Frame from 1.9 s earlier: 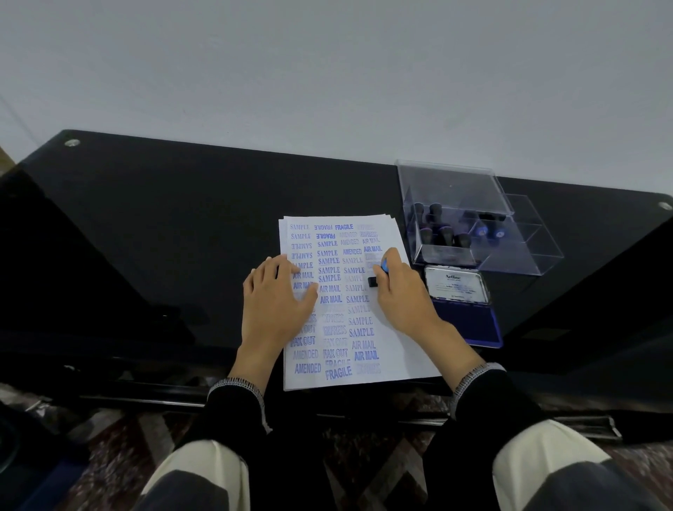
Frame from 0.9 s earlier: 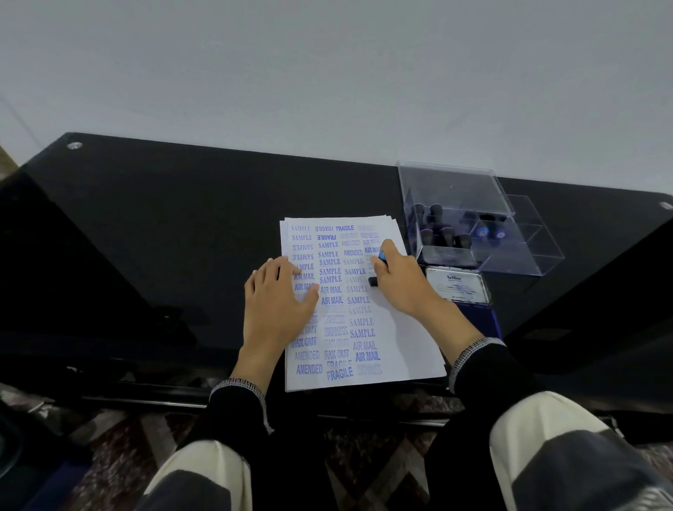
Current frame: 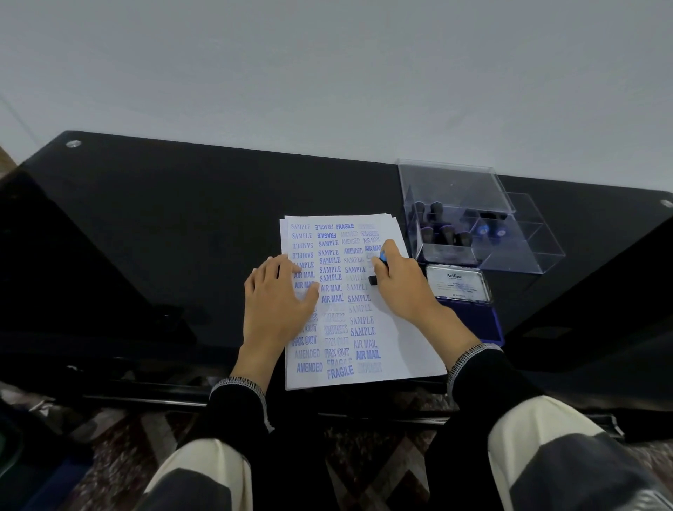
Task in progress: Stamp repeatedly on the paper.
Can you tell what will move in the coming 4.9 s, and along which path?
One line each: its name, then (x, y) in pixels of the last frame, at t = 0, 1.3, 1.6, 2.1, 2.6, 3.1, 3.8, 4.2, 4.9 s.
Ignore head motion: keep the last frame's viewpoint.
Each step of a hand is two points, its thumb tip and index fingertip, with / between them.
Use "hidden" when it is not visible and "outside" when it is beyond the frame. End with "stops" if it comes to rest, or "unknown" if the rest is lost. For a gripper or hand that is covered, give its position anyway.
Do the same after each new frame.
black rubber stamp with light blue label: (382, 269) (383, 273) (387, 274) (440, 265) (407, 275) (508, 229) (461, 202) (459, 210) hidden
left hand: (313, 282)/(298, 271) (313, 282)/(298, 271) (314, 282)/(298, 271) (314, 281)/(298, 270) (313, 282)/(303, 272) (403, 259)/(406, 248) (417, 259)/(422, 221) (417, 257)/(421, 223) (478, 200)/(482, 204)
right hand: (376, 258)/(385, 263) (379, 267)/(387, 273) (384, 267)/(391, 275) (437, 247)/(430, 256) (405, 271)/(403, 276) (500, 226)/(504, 233) (454, 191)/(461, 192) (454, 207)/(470, 200) (547, 236)/(553, 222)

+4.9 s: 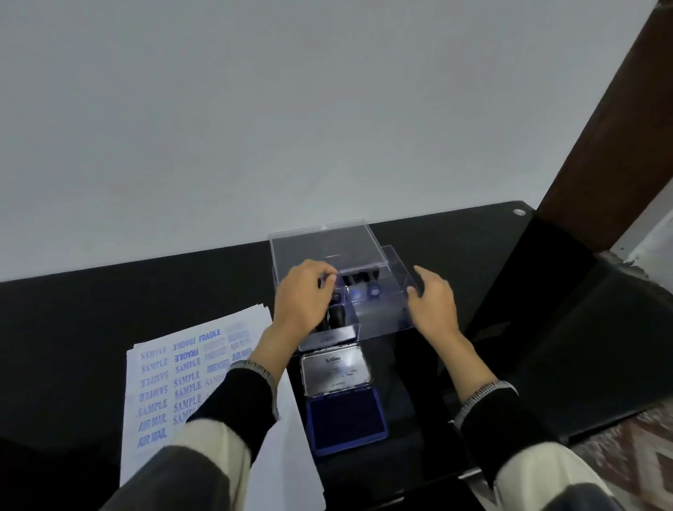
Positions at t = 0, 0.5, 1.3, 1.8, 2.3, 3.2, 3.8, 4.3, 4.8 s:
black rubber stamp with blue label: (353, 287) (339, 301) (307, 333) (329, 363) (367, 383) (356, 385) (355, 392) (358, 386) (358, 392)
left hand: (331, 275)/(338, 276) (359, 278)/(338, 270) (302, 326)/(294, 309) (321, 373)/(310, 348) (323, 446)/(310, 383) (186, 405)/(173, 380) stops
right hand: (412, 288)/(416, 270) (417, 288)/(405, 289) (367, 322)/(354, 326) (347, 355)/(337, 371) (355, 376)/(361, 392) (350, 385)/(355, 385) (347, 389)/(352, 387) (348, 387)/(357, 388) (345, 389)/(355, 394)

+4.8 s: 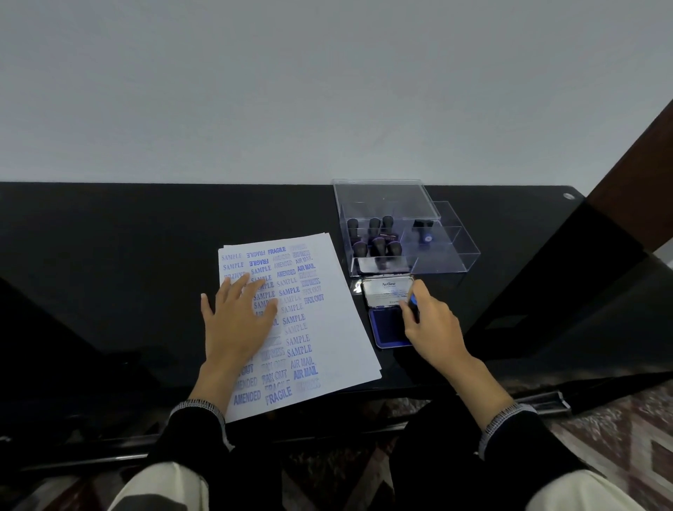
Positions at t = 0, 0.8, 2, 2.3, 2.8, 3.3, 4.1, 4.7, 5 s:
black rubber stamp with blue label: (413, 307) (411, 296) (414, 305) (400, 312) (398, 302) (324, 293) (315, 298) stops
left hand: (273, 297)/(260, 277) (273, 297)/(260, 277) (273, 297)/(259, 278) (272, 298)/(259, 279) (276, 296)/(283, 292) (291, 306)/(295, 303) (288, 308)/(301, 302) (266, 300)/(255, 287) (247, 299)/(217, 285)
right hand: (403, 302)/(413, 305) (402, 298)/(410, 298) (402, 301)/(412, 306) (393, 310)/(400, 312) (389, 297)/(397, 304) (318, 287)/(325, 289) (309, 292)/(315, 287) (310, 290)/(317, 289) (312, 297)/(318, 295)

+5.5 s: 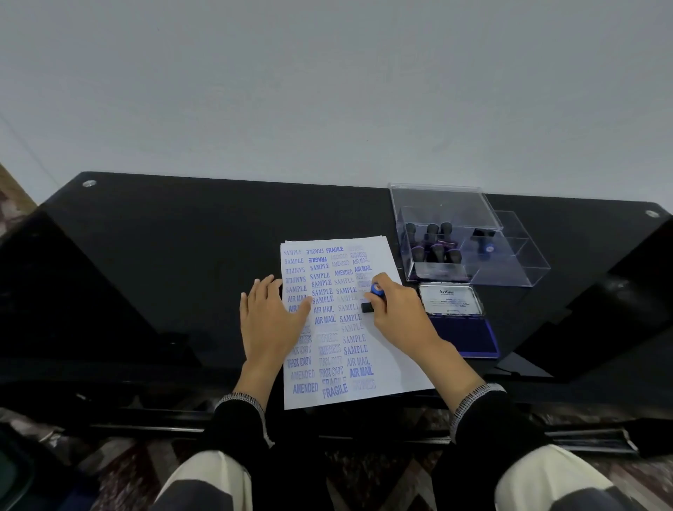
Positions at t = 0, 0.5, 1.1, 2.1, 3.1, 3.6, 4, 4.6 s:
black rubber stamp with blue label: (374, 298) (375, 298) (390, 289) (433, 288) (496, 297) (499, 225) (479, 225) (464, 235)
left hand: (307, 294)/(280, 278) (306, 294)/(281, 279) (307, 294)/(283, 279) (308, 294)/(284, 279) (410, 284)/(414, 265) (418, 276)/(420, 252) stops
right hand: (371, 293)/(375, 292) (370, 290)/(375, 290) (388, 281)/(390, 289) (435, 278)/(428, 280) (490, 298)/(504, 304) (494, 219)/(500, 219) (467, 213)/(477, 215) (476, 230)/(471, 227)

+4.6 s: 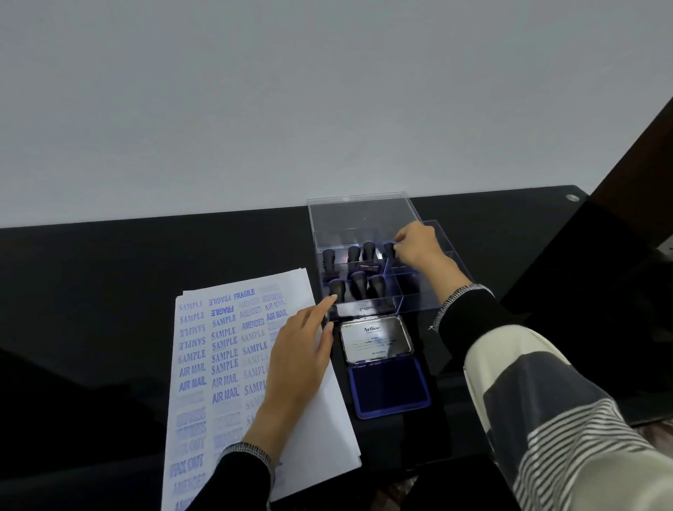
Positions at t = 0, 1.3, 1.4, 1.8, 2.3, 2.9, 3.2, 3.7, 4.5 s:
black rubber stamp with blue label: hidden (420, 303) (421, 321) (413, 351) (399, 359) (392, 364) (394, 362) (393, 363) (390, 354)
left hand: (330, 322)/(330, 293) (319, 333)/(317, 290) (311, 345)/(313, 313) (294, 376)/(293, 351) (296, 379)/(304, 359) (362, 423)/(346, 361) (362, 423)/(346, 361) (362, 413)/(344, 359) (360, 413)/(344, 358)
right hand: (400, 246)/(396, 243) (403, 299)/(406, 306) (404, 316)/(408, 328) (407, 347)/(420, 361) (388, 364)/(394, 361) (384, 371)/(391, 368) (387, 368)/(395, 367) (386, 368)/(392, 366) (384, 365)/(388, 358)

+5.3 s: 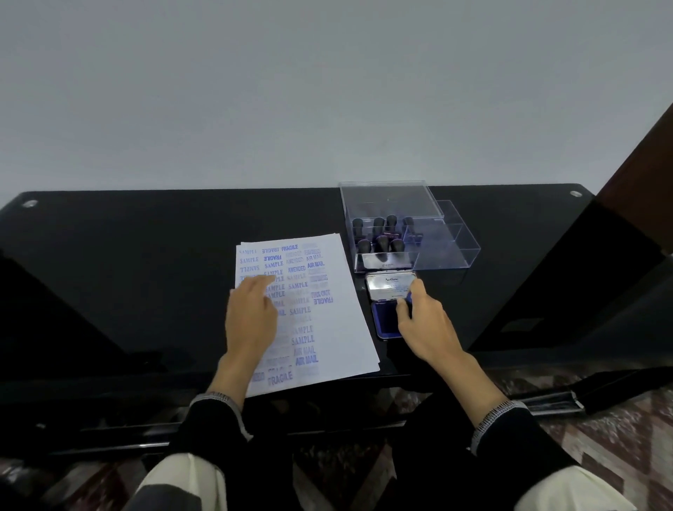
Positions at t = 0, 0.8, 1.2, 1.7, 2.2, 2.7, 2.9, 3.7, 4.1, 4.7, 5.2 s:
black rubber stamp with blue label: (408, 303) (409, 305) (409, 298) (409, 296) (409, 296) (407, 298) (408, 299) (404, 297) (389, 286) (334, 274) (330, 278)
stack of white paper with blue stamp marks: (301, 310) (307, 309) (294, 289) (301, 291) stops
left hand: (263, 296)/(271, 275) (256, 293)/(255, 297) (246, 274)/(234, 264) (257, 290)/(250, 262) (258, 290)/(247, 272) (263, 294)/(248, 278) (264, 295)/(252, 281) (315, 309)/(310, 288) (317, 310)/(309, 289) (315, 310)/(306, 287) (315, 308)/(313, 287)
right hand: (400, 299)/(407, 302) (402, 300)/(408, 306) (404, 295)/(409, 299) (404, 292)/(408, 296) (406, 292)/(409, 297) (404, 294)/(405, 296) (406, 297)/(407, 298) (403, 295)/(404, 296) (398, 275)/(393, 288) (330, 264)/(334, 272) (323, 270)/(330, 273)

